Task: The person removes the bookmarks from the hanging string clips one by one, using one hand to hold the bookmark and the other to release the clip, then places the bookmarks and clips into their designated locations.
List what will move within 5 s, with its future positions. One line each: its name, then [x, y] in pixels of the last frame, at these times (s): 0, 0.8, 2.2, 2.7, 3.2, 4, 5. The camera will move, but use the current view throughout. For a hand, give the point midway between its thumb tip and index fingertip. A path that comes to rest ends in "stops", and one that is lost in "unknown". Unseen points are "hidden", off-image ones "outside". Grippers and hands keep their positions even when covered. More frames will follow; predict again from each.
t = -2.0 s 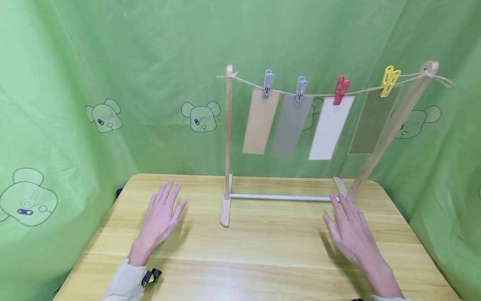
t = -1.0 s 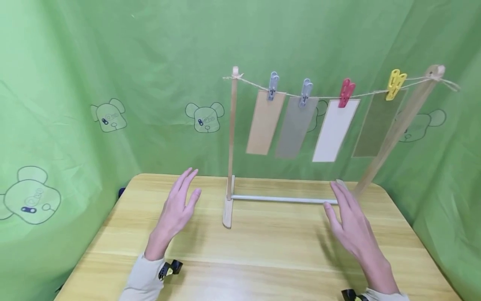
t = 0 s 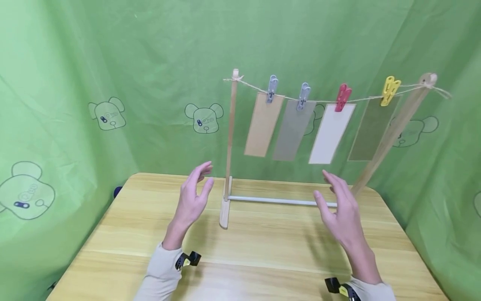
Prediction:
left hand: [225, 170] [234, 166] [248, 162] [254, 160] [256, 157] [261, 154] [262, 156]
right hand: [330, 182] [330, 159] [330, 122] [325, 113] [315, 105] [311, 91] [298, 78]

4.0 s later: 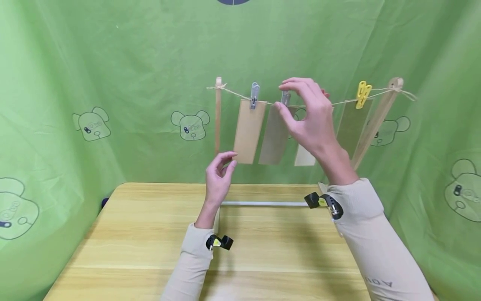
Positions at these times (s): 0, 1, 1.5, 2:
right hand: [290, 96] [278, 85] [269, 84] [266, 83]

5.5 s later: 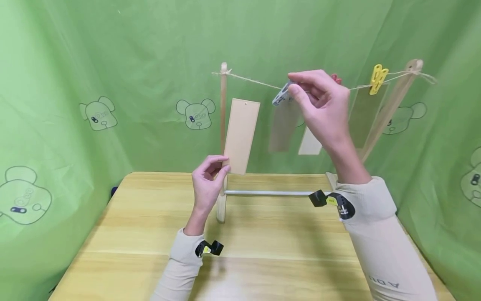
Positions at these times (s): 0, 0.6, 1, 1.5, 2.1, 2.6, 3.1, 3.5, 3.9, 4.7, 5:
tan wooden bookmark: [241, 136] [233, 142] [226, 145] [217, 148] [204, 152] [201, 156] [199, 157] [197, 157] [197, 160] [197, 170] [198, 175]
blue-gray plastic clip: [283, 94] [284, 119] [283, 132] [283, 146] [284, 160] [287, 168] [283, 172] [277, 177] [276, 181] [268, 186] [263, 188]
left hand: [240, 163] [233, 168] [227, 171] [218, 173] [208, 178] [204, 180] [202, 180] [201, 181] [201, 181] [201, 190] [202, 194]
right hand: [300, 85] [301, 111] [298, 126] [297, 141] [299, 156] [302, 164] [298, 167] [292, 171] [289, 174] [280, 179] [275, 182]

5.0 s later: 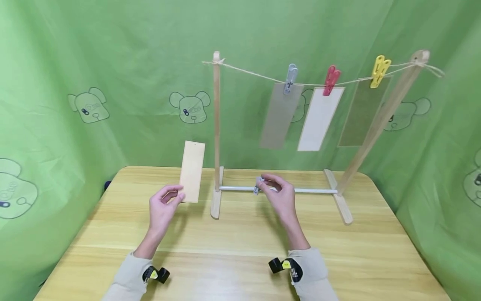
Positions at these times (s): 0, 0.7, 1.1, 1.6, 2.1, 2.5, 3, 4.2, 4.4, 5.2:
tan wooden bookmark: [192, 171] [190, 184] [191, 190] [190, 194] [191, 199] [191, 201] [193, 202] stops
blue-gray plastic clip: [259, 185] [251, 193] [246, 198] [240, 202] [233, 205] [230, 209] [232, 212] stops
left hand: [196, 191] [195, 201] [196, 205] [196, 207] [197, 211] [198, 213] [201, 217] [204, 204] [206, 200] [218, 189]
right hand: [271, 179] [262, 187] [257, 192] [251, 194] [245, 197] [243, 201] [244, 203] [254, 197] [256, 194] [264, 187]

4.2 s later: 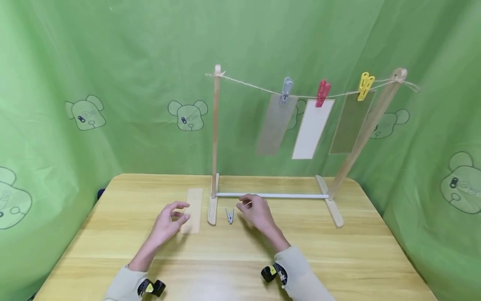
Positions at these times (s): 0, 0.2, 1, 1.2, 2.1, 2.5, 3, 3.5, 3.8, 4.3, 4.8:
left hand: [202, 209] [204, 205] [216, 195] [218, 193] [229, 187] [236, 183] [246, 179] [253, 174] [258, 171] [263, 165] [267, 159]
right hand: [250, 202] [252, 199] [261, 192] [263, 192] [275, 186] [281, 181] [285, 177] [291, 167] [291, 163] [290, 161] [291, 158]

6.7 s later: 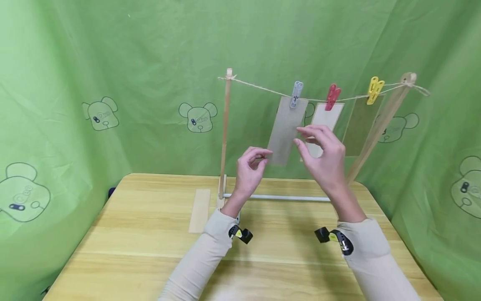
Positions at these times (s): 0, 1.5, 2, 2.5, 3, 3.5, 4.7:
gray bookmark: [287, 131] [285, 132] [285, 133] [285, 133] [285, 133] [283, 134] [273, 144]
blue-gray plastic clip: [296, 94] [296, 94] [296, 94] [296, 95] [295, 96] [297, 87] [303, 80]
left hand: [281, 157] [278, 158] [278, 158] [277, 158] [277, 158] [276, 159] [268, 167]
right hand: [308, 136] [321, 92] [316, 84] [310, 81] [309, 83] [312, 77] [322, 78]

